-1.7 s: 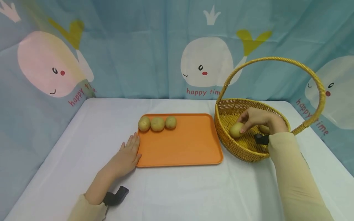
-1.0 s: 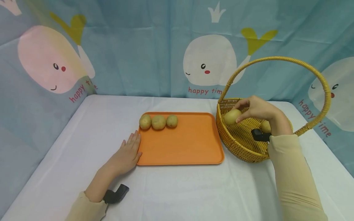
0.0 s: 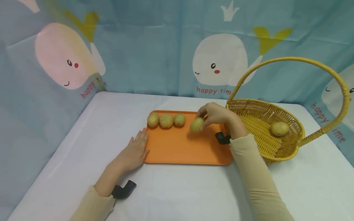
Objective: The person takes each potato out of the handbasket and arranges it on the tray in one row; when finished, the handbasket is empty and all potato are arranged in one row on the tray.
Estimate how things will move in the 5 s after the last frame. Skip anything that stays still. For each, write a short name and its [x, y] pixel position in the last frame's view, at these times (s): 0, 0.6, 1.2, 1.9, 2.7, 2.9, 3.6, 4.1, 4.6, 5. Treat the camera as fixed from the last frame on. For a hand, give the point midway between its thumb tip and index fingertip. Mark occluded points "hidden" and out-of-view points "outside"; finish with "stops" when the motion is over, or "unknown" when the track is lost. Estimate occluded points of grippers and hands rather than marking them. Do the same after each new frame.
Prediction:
right hand: [195, 125] [188, 122] [190, 120] [189, 120] [190, 120] [191, 119] [190, 119] [191, 116] [197, 110] [215, 103]

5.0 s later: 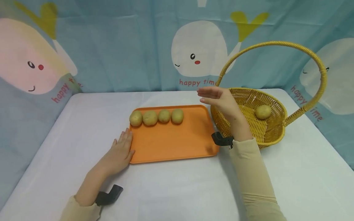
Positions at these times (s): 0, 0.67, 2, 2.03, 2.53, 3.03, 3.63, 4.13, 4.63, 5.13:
yellow potato: [263, 112] [263, 112] [260, 112] [259, 113] [254, 115] [253, 115] [247, 112] [239, 107] [220, 107] [194, 109]
right hand: [197, 95] [248, 93] [256, 107] [255, 108] [249, 112] [249, 113] [244, 110] [236, 106] [216, 107] [190, 109]

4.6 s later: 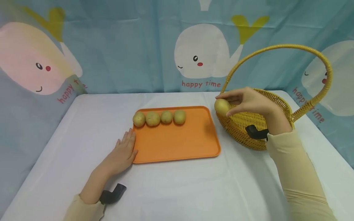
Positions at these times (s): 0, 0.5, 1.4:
yellow potato: [222, 107] [197, 109] hidden
right hand: [219, 107] [193, 110] unknown

